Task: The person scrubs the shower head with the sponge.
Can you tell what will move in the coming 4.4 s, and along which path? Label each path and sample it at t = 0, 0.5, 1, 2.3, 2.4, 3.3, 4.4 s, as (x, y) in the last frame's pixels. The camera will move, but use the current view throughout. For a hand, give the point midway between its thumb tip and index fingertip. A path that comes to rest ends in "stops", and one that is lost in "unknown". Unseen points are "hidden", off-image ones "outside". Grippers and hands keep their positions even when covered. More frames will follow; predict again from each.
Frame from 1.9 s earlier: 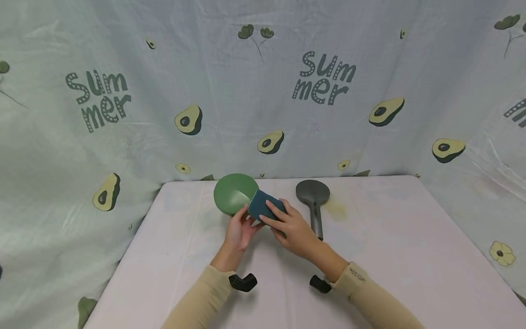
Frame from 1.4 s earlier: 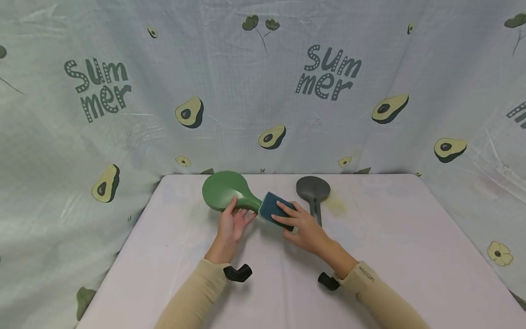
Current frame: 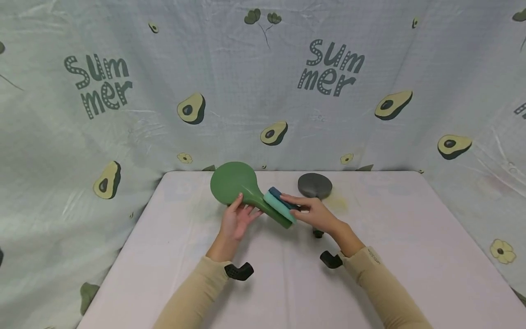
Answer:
green shower head: (242, 190) (232, 195) (233, 193) (237, 192) (235, 192) (237, 192) (231, 193)
blue and teal sponge: (281, 204) (274, 211) (279, 215) (268, 208) (272, 212) (275, 217) (284, 206)
left hand: (239, 191) (232, 195) (234, 192) (239, 195) (234, 194) (236, 194) (227, 194)
right hand: (281, 206) (271, 223) (279, 227) (266, 221) (269, 224) (275, 229) (282, 220)

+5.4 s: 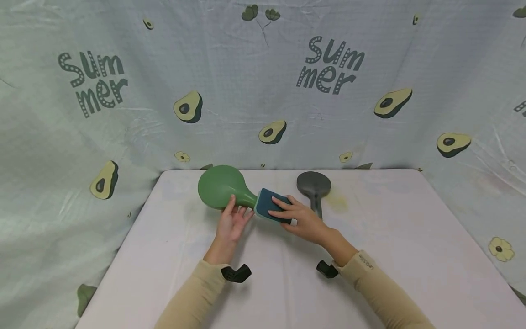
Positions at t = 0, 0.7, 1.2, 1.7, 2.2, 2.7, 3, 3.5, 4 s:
green shower head: (231, 191) (235, 191) (232, 189) (229, 192) (227, 195) (226, 197) (220, 198) (211, 197) (206, 200)
blue and teal sponge: (275, 207) (274, 209) (277, 208) (268, 207) (281, 198) (297, 193) (305, 193) (316, 192) (324, 194)
left hand: (229, 194) (234, 195) (230, 192) (225, 195) (225, 198) (226, 201) (221, 203) (204, 203) (196, 204)
right hand: (272, 221) (271, 224) (274, 220) (266, 218) (280, 209) (295, 203) (302, 202) (314, 200) (320, 200)

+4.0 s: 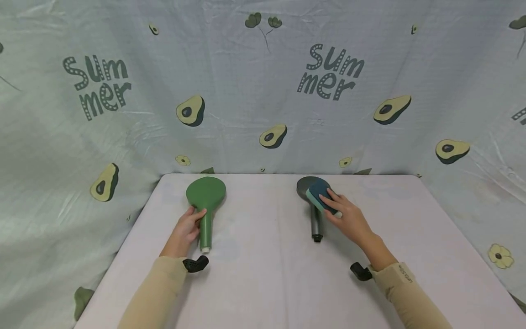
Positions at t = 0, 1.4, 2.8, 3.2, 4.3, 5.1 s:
dark gray shower head: (311, 200) (311, 200) (311, 200) (324, 193) (295, 199) (292, 203)
blue and teal sponge: (324, 198) (338, 194) (355, 193) (355, 193) (339, 191) (309, 188)
left hand: (196, 207) (212, 192) (306, 209) (305, 208) (275, 215) (266, 221)
right hand: (320, 205) (333, 199) (349, 200) (349, 200) (334, 195) (304, 193)

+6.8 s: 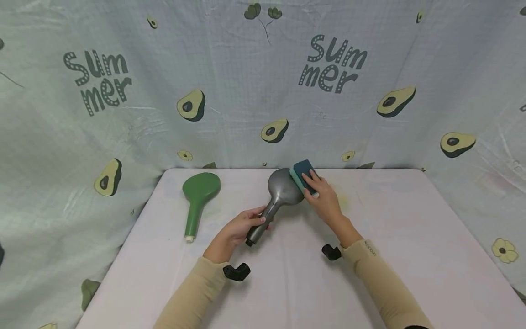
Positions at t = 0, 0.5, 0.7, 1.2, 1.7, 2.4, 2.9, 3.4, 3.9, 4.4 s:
blue and teal sponge: (305, 177) (294, 182) (305, 177) (286, 181) (282, 179) (298, 175) (302, 174) (281, 185) (304, 169) (288, 179)
right hand: (299, 183) (289, 192) (299, 184) (282, 189) (277, 189) (292, 182) (296, 183) (277, 195) (296, 174) (285, 189)

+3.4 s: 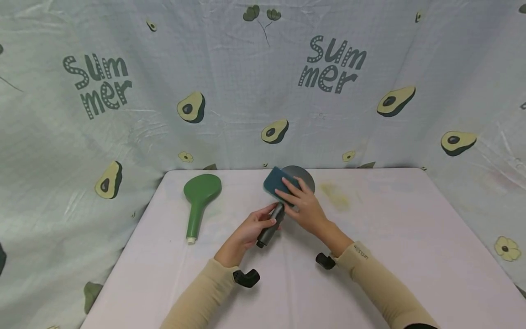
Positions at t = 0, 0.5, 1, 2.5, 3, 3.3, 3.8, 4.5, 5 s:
dark gray shower head: (283, 203) (289, 195) (277, 195) (278, 185) (282, 176) (279, 186) (276, 189) (278, 189) (280, 207)
blue and teal sponge: (282, 186) (304, 169) (289, 180) (307, 174) (286, 194) (309, 172) (290, 188) (300, 184) (287, 192)
right hand: (278, 196) (297, 174) (286, 190) (301, 188) (284, 205) (301, 187) (290, 201) (299, 197) (284, 204)

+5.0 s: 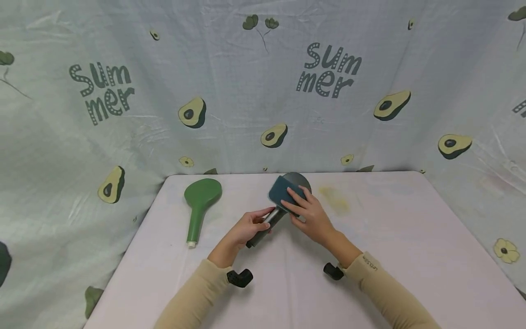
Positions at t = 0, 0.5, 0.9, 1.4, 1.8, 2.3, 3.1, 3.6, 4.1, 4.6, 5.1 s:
dark gray shower head: (279, 210) (280, 198) (285, 195) (285, 195) (283, 196) (285, 187) (286, 183) (266, 176) (258, 175) (252, 174) (248, 173)
blue and teal sponge: (287, 195) (285, 181) (301, 170) (291, 173) (289, 177) (304, 168) (302, 168) (290, 170) (289, 164) (272, 176) (267, 183)
left hand: (268, 216) (266, 210) (267, 212) (268, 212) (269, 211) (269, 209) (274, 206) (252, 198) (242, 195) (239, 194) (236, 193)
right hand: (284, 207) (282, 195) (293, 183) (288, 187) (288, 190) (302, 178) (299, 182) (286, 183) (281, 178) (269, 190) (265, 196)

